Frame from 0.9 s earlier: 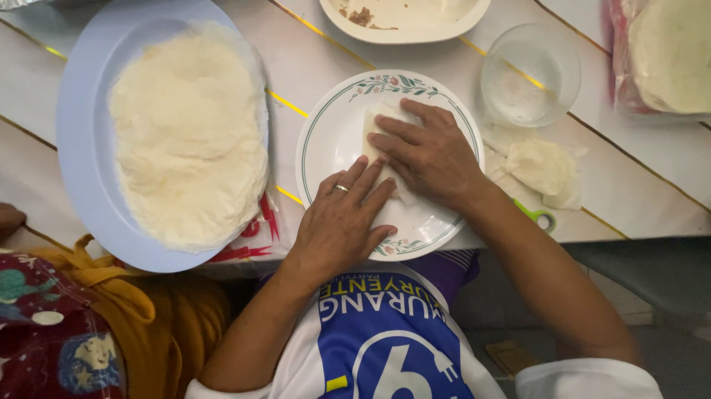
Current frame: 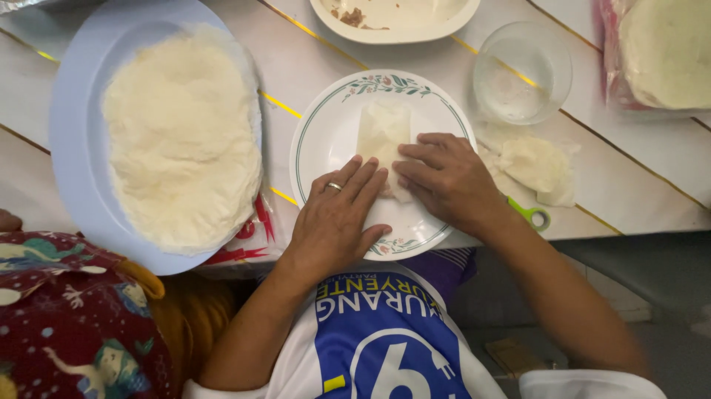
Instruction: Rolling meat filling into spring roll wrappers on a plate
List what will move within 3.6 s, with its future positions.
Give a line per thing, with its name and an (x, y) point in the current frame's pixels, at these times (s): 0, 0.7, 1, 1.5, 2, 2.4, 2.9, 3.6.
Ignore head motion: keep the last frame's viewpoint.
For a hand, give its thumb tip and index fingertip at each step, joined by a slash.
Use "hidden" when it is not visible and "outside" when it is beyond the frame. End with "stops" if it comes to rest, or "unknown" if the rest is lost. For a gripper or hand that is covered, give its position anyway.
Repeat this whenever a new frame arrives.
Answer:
right hand: (403, 176)/(397, 168) (398, 171)/(391, 154) (417, 160)/(412, 140) (478, 136)/(498, 107) (410, 187)/(401, 142) (382, 177)/(375, 114) (370, 183)/(354, 121) (396, 188)/(390, 125)

